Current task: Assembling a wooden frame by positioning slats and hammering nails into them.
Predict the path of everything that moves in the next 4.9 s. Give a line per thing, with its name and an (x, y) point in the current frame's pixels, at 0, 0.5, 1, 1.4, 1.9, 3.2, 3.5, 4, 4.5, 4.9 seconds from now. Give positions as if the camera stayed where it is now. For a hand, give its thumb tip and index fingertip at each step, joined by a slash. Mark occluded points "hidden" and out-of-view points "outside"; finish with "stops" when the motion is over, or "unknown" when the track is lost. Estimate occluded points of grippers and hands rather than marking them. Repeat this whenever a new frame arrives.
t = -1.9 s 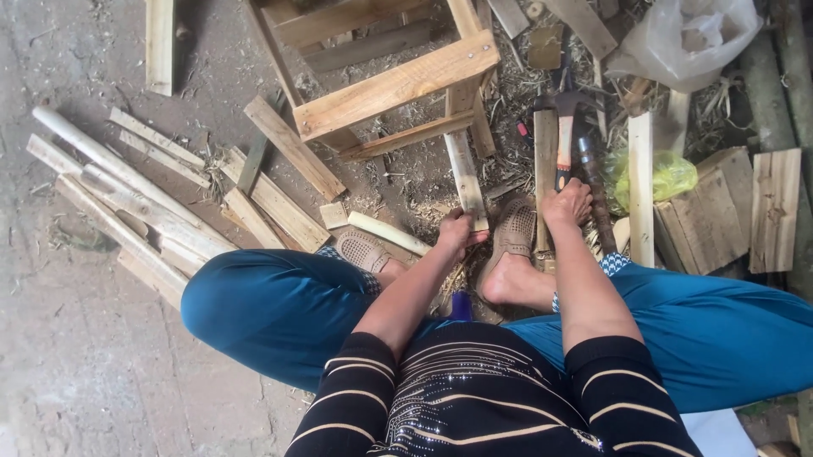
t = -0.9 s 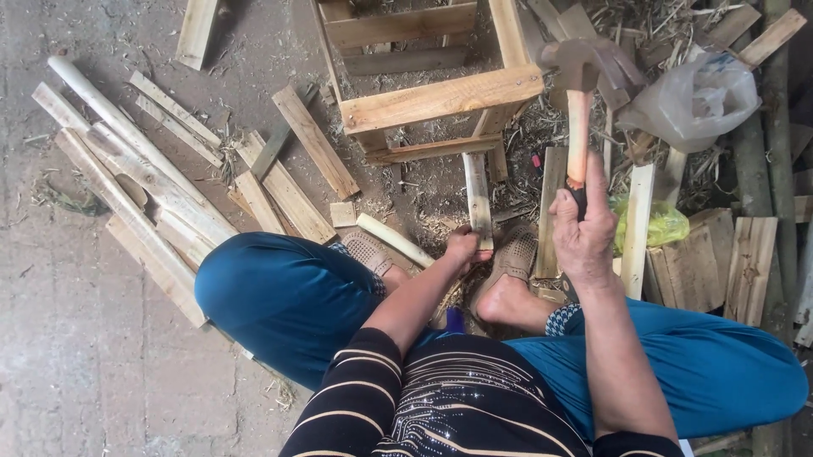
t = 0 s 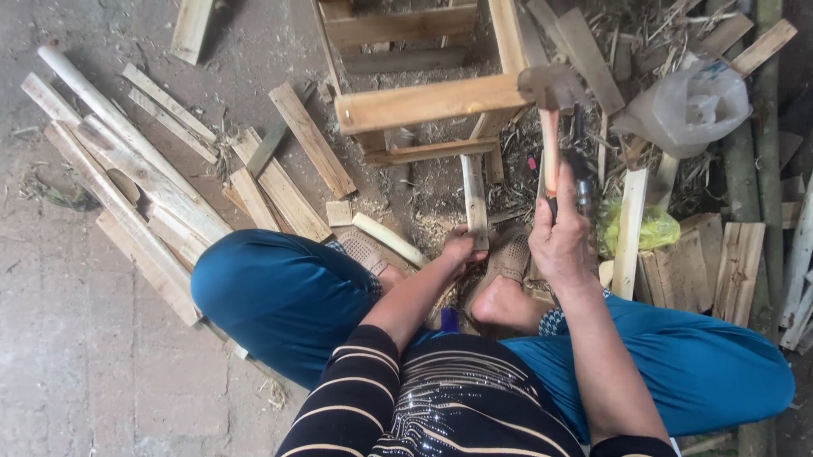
claw hammer: (551, 168) (565, 167) (577, 181) (555, 201) (542, 214) (532, 200) stops
slatted wooden frame: (426, 69) (426, 69) (426, 69) (426, 69) (426, 69) (423, 57) (432, 51) (440, 34) (444, 30) (440, 23)
short pale wooden slat: (474, 201) (476, 197) (475, 198) (481, 196) (479, 195) (482, 188) (490, 188) (497, 180) (482, 185) (482, 185)
left hand: (475, 227)/(467, 228) (476, 227)/(472, 227) (478, 228)/(476, 227) (485, 226)/(483, 223) (482, 233)/(478, 223) (430, 83)/(446, 70) (440, 88)/(452, 67) (456, 80)/(461, 57) (431, 101)/(434, 50) (367, 108)/(369, 70)
right hand: (546, 199)/(562, 159) (558, 200)/(588, 164) (559, 208)/(590, 174) (546, 208)/(556, 194) (532, 219)/(535, 221) (482, 218)/(491, 206) (491, 217)/(503, 202) (493, 209)/(508, 196) (504, 175)/(515, 158) (464, 102)/(463, 63)

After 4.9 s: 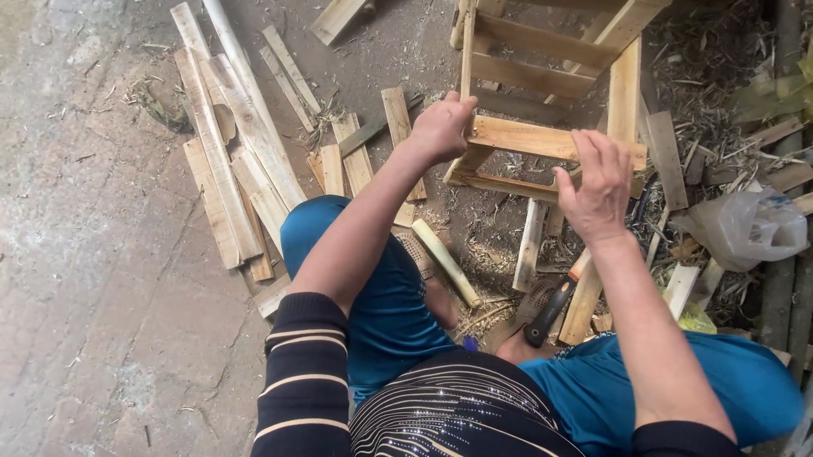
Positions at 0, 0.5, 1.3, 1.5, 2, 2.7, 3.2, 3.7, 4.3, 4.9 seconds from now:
claw hammer: (575, 272) (575, 272) (575, 272) (575, 272) (575, 272) (575, 272) (575, 272) (575, 272) (557, 279) (592, 268)
slatted wooden frame: (553, 95) (551, 96) (550, 97) (550, 94) (546, 90) (546, 90) (546, 90) (548, 107) (539, 125) (539, 118)
left hand: (460, 136)/(475, 108) (458, 137)/(480, 112) (468, 133)/(478, 118) (466, 134)/(476, 123) (460, 111)/(469, 133) (458, 112)/(465, 139) (465, 122)/(461, 136) (469, 131)/(467, 139) stops
right hand: (557, 161)/(572, 130) (540, 156)/(547, 123) (542, 160)/(542, 127) (545, 162)/(543, 128) (545, 151)/(543, 121) (545, 150)/(543, 120) (543, 150)/(542, 121) (553, 184)/(560, 177) (544, 282)/(561, 284) (580, 265)/(587, 266)

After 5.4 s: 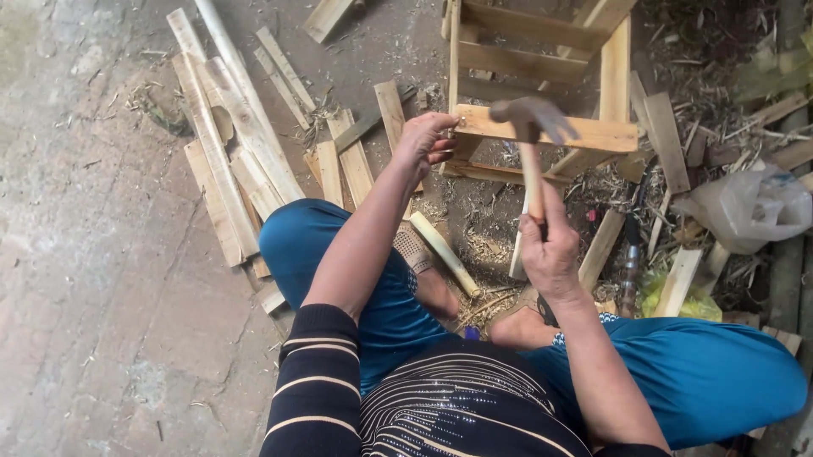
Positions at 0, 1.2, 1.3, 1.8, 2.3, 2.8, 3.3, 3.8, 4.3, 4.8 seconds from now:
claw hammer: (535, 203) (484, 182) (483, 180) (480, 174) (477, 174) (496, 180) (499, 175) (495, 177) stops
left hand: (459, 118)/(452, 120) (455, 116)/(446, 121) (454, 116)/(445, 121) (453, 105)/(447, 123) (452, 97)/(452, 115) (453, 100)/(453, 109) (452, 104)/(449, 114) (457, 100)/(453, 116) (453, 101)/(450, 118) (450, 100)/(448, 115)
right hand: (533, 211)/(543, 179) (500, 195)/(505, 158) (501, 193)/(505, 155) (499, 192)/(509, 153) (495, 194)/(504, 154) (501, 204)/(511, 162) (502, 199)/(514, 156) (503, 193)/(514, 150) (499, 190)/(508, 147) (497, 194)/(506, 152)

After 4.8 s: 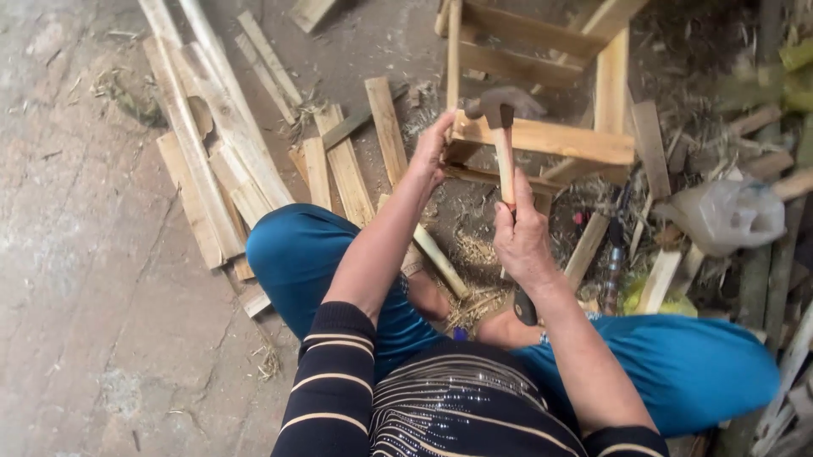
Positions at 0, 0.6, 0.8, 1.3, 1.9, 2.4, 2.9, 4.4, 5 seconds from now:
claw hammer: (507, 190) (661, 222) (624, 228) (662, 230) (589, 263) (603, 269) stops
slatted wooden frame: (536, 89) (536, 92) (534, 90) (534, 99) (529, 101) (528, 104) (526, 106) (532, 94) (530, 99)
short pale wooden slat: (514, 248) (514, 248) (514, 248) (514, 248) (514, 248) (526, 237) (532, 230) (527, 246) (527, 246)
left hand: (458, 105)/(453, 118) (484, 127)/(466, 117) (482, 127)/(464, 116) (485, 124)/(466, 114) (480, 124)/(449, 117) (474, 124)/(452, 119) (473, 125)/(451, 123) (494, 107)/(452, 67) (451, 105)/(447, 67)
right hand: (508, 205)/(520, 163) (636, 233)/(678, 200) (615, 240)/(646, 204) (638, 234)/(674, 213) (581, 261)/(591, 253) (510, 256)/(527, 247) (501, 259)/(518, 250) (521, 219)/(562, 203) (541, 183)/(550, 184)

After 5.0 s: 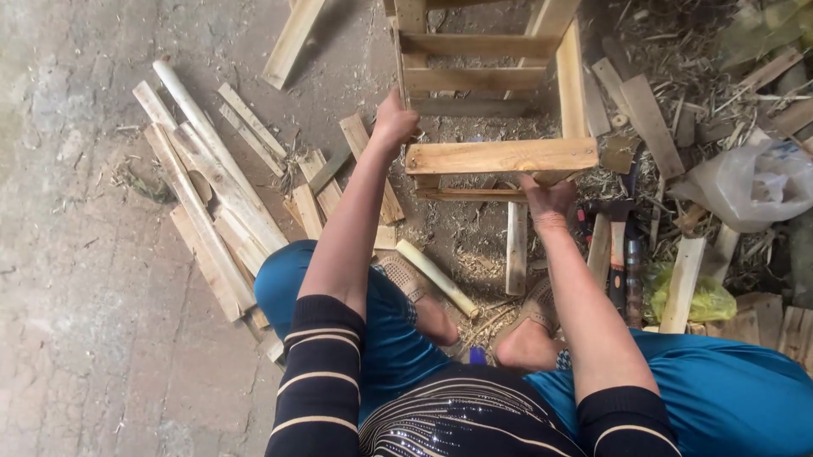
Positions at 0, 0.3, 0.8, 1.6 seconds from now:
left hand: (412, 122)/(403, 87) (410, 122)/(404, 88) (403, 125)/(396, 86) (405, 159)/(398, 129)
right hand: (522, 178)/(531, 176) (529, 179)/(534, 172) (529, 178)/(539, 180) (577, 132)/(595, 87)

